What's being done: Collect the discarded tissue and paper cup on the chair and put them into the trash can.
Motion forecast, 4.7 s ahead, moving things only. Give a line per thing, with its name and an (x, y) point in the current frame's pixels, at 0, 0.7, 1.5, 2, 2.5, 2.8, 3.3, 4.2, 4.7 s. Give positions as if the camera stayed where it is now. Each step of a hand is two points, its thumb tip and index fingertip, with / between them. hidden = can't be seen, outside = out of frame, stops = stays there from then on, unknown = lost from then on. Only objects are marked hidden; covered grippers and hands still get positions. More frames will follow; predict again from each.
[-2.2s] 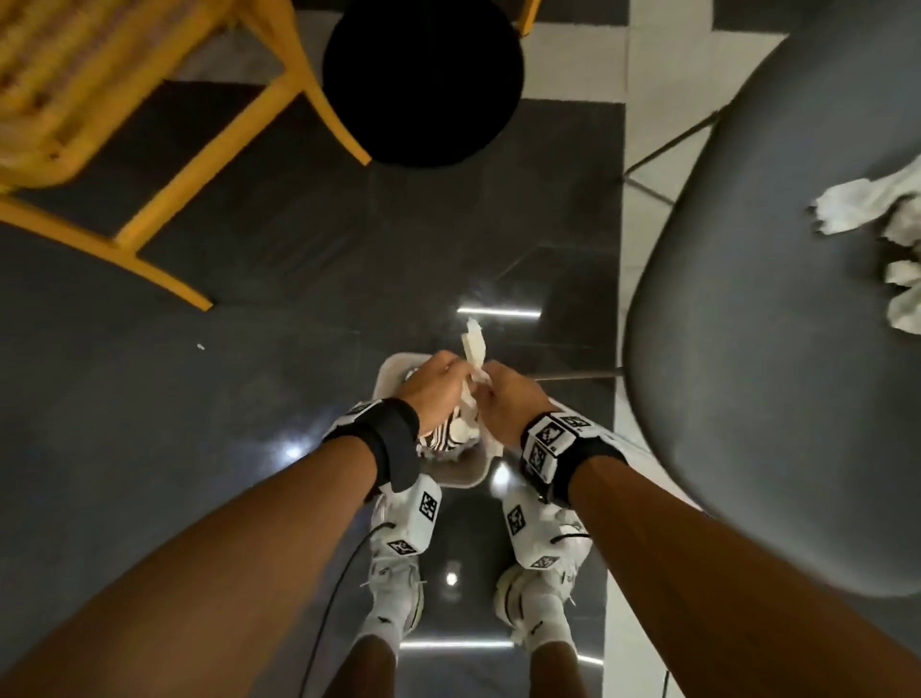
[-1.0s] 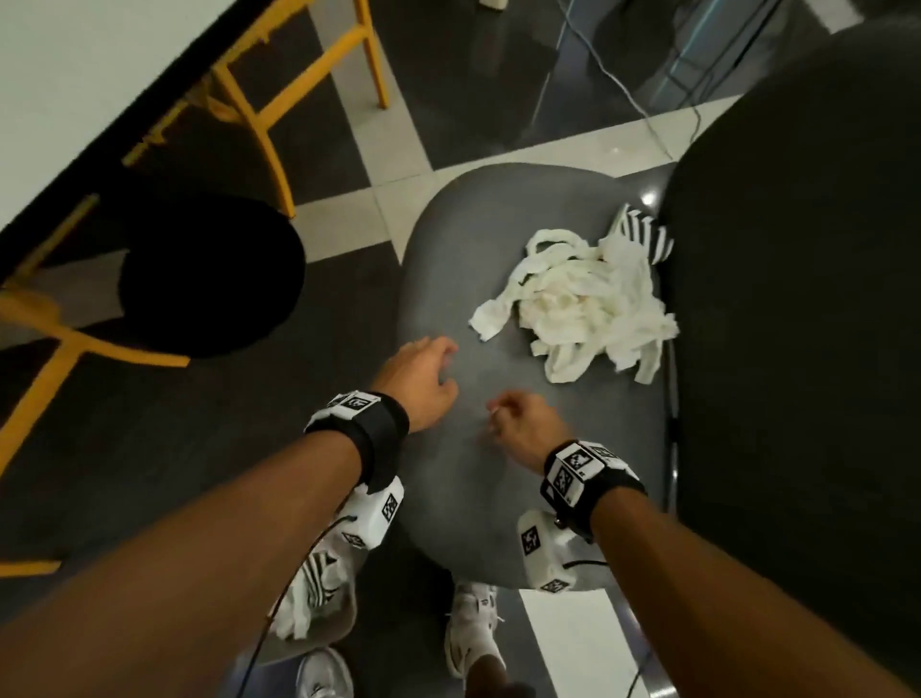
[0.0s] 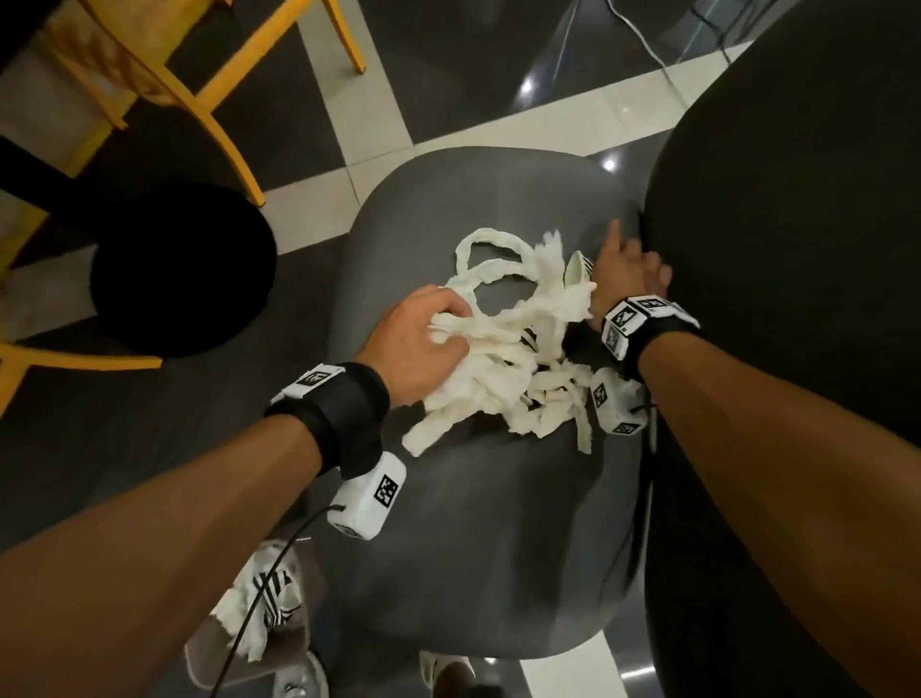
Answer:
pile of white tissue strips: (501, 353) (491, 374) (471, 431) (383, 502) (186, 635) (274, 603) (269, 614) (249, 614) (249, 614)
black-and-white striped paper cup: (581, 271) (556, 312) (462, 374) (336, 467) (163, 605) (264, 574) (255, 561) stops
small white tissue scrap: hidden hidden hidden (516, 457) (516, 457) hidden hidden (492, 450) hidden
left hand: (460, 339)/(468, 323) (492, 456)/(463, 344) (457, 458)/(454, 437) (348, 545)/(352, 510) (161, 683)/(156, 662) (255, 623)/(259, 590) (254, 653)/(231, 590) (197, 619)/(209, 608) (176, 638)/(166, 611)
right hand: (583, 298)/(612, 234) (534, 316)/(544, 305) (462, 410)/(465, 413) (340, 502)/(348, 497) (158, 631)/(166, 631) (256, 597)/(286, 574) (242, 607)/(273, 554) (449, 487)/(457, 464) (221, 595)/(223, 583)

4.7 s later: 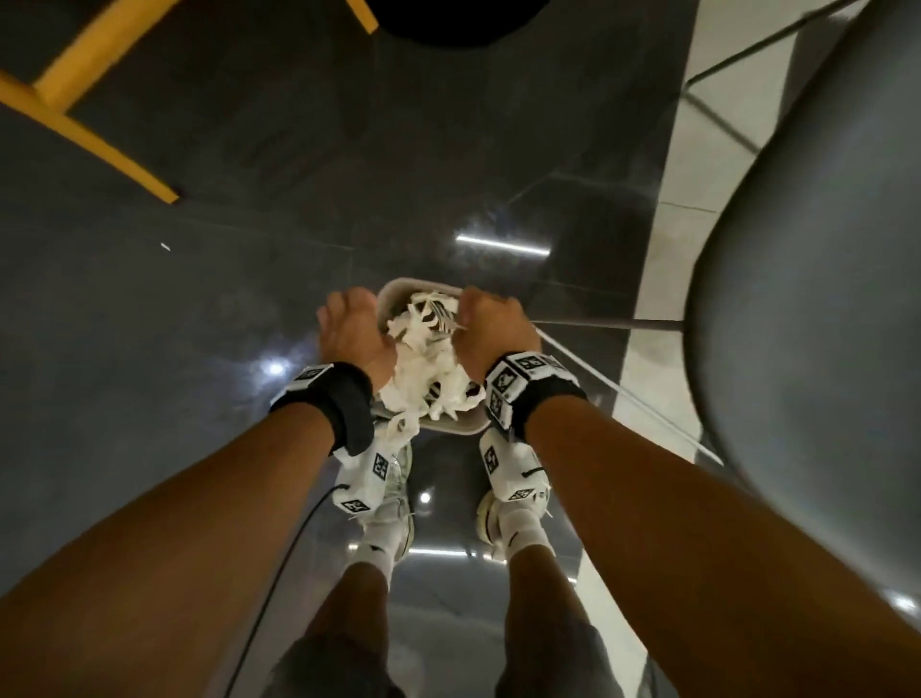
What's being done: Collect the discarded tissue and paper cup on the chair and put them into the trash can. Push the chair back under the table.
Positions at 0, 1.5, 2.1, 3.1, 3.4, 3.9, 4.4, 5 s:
left hand: (379, 341)/(371, 308) (383, 340)/(378, 344) (371, 348)/(361, 314) outside/(69, 697) outside outside outside unknown
right hand: (462, 324)/(460, 313) (476, 356)/(480, 352) (444, 384)/(452, 349) outside outside outside outside outside

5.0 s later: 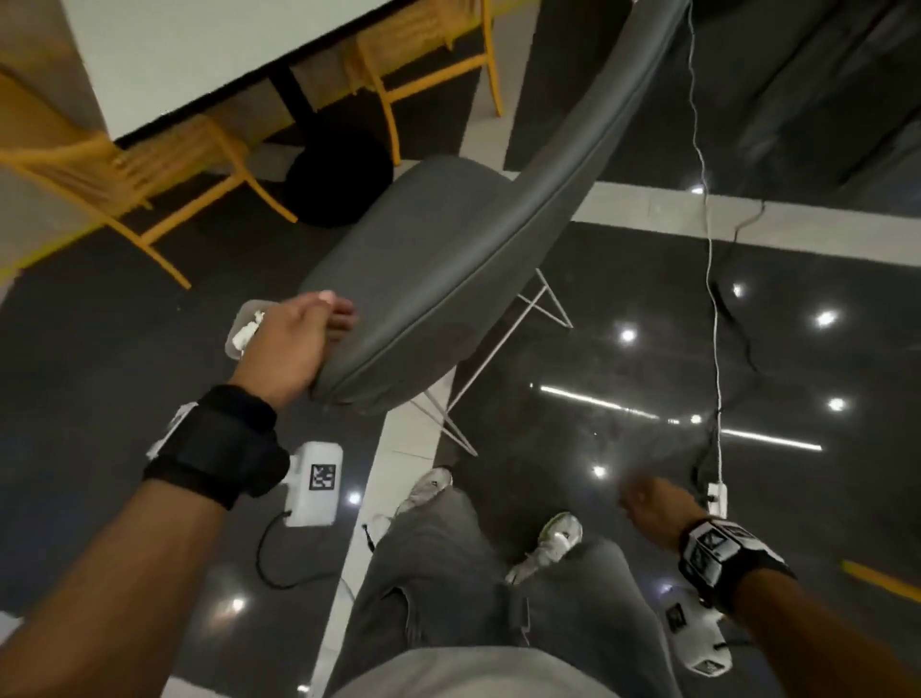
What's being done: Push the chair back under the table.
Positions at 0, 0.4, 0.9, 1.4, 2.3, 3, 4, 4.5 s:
left hand: (334, 296)/(356, 310) (463, 218)/(454, 268) (452, 225)/(459, 270) (469, 203)/(472, 251) (395, 294)/(386, 335) (340, 299)/(335, 333) (230, 130)/(233, 168) (202, 63)/(205, 103)
right hand: (622, 504)/(616, 506) (593, 339)/(573, 332) (560, 105)/(569, 138) (581, 59)/(606, 87) (588, 149)/(642, 170) (547, 150)/(598, 169) (411, 17)/(452, 36) outside

